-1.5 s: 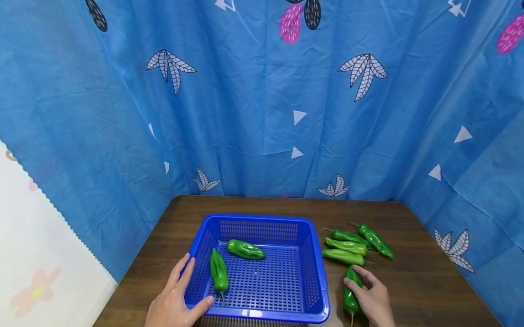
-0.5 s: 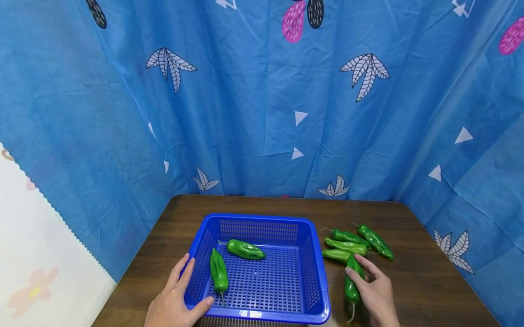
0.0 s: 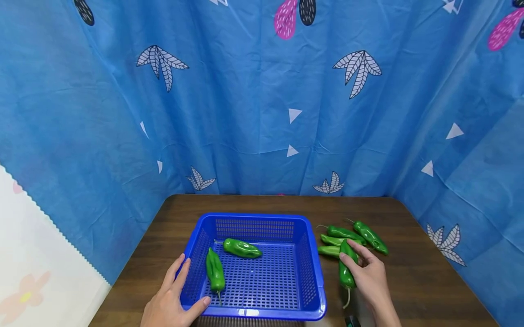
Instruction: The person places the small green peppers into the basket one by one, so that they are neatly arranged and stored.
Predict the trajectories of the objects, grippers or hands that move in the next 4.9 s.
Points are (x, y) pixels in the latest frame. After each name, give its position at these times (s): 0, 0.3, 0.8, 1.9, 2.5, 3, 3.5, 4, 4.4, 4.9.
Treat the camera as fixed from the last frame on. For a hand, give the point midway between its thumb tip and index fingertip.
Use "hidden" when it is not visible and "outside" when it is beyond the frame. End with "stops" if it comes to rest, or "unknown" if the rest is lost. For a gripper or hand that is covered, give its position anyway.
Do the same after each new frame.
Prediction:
dark green pepper: (347, 265) (344, 259) (337, 251) (314, 233) (291, 227) (279, 228) (269, 232) (257, 241) (248, 249) (241, 259)
right hand: (346, 247) (343, 241) (336, 234) (310, 217) (288, 212) (275, 214) (263, 219) (250, 228) (241, 238) (234, 248)

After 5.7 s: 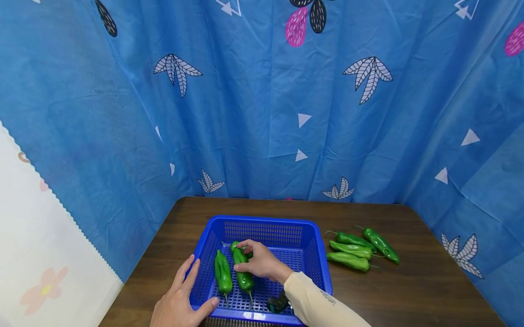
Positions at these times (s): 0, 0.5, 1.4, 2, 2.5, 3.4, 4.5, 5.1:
right hand: (233, 262) (233, 265) (234, 269) (234, 263) (236, 255) (252, 238) (313, 224) (347, 236)

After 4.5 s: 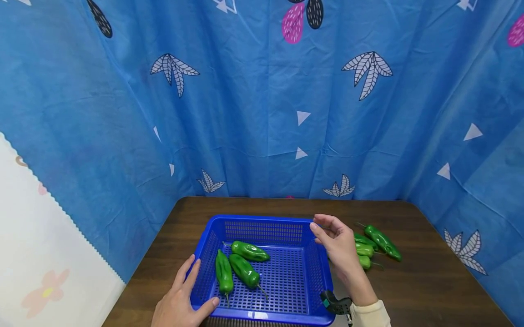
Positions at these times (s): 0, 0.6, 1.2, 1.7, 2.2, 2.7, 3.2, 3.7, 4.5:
long light green pepper: (363, 262) (363, 262) (363, 262) (363, 262) (353, 260) stops
right hand: (313, 222) (348, 234) (363, 251) (362, 257) (361, 257) (356, 262) (353, 264) (355, 267) (357, 268)

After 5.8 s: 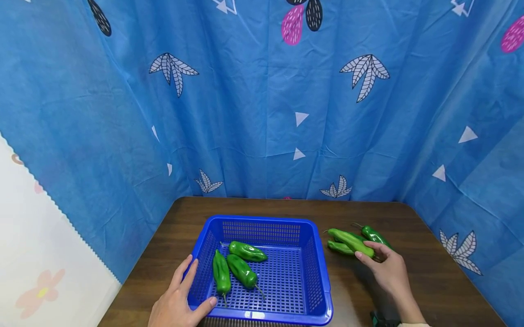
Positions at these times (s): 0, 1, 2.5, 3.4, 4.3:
long light green pepper: (351, 242) (325, 219) (273, 217) (250, 226) (238, 238)
right hand: (362, 248) (336, 225) (282, 223) (257, 231) (244, 242)

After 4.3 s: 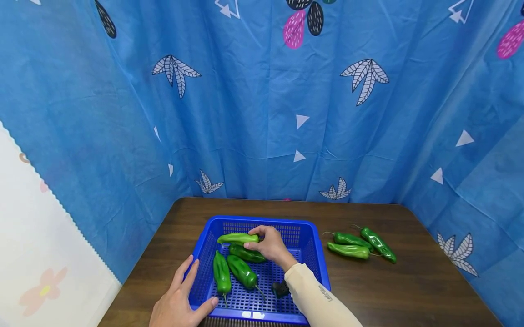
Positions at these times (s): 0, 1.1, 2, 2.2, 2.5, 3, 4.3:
long light green pepper: (239, 239) (237, 244) (235, 251) stops
right hand: (245, 243) (242, 247) (242, 246) (242, 245) (243, 245) (242, 239) (257, 222)

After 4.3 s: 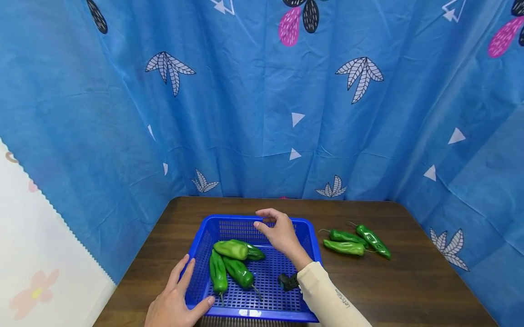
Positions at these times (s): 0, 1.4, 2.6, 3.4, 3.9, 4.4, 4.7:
right hand: (254, 220) (311, 209) (357, 223) (360, 233) (358, 237) (355, 243) (354, 248)

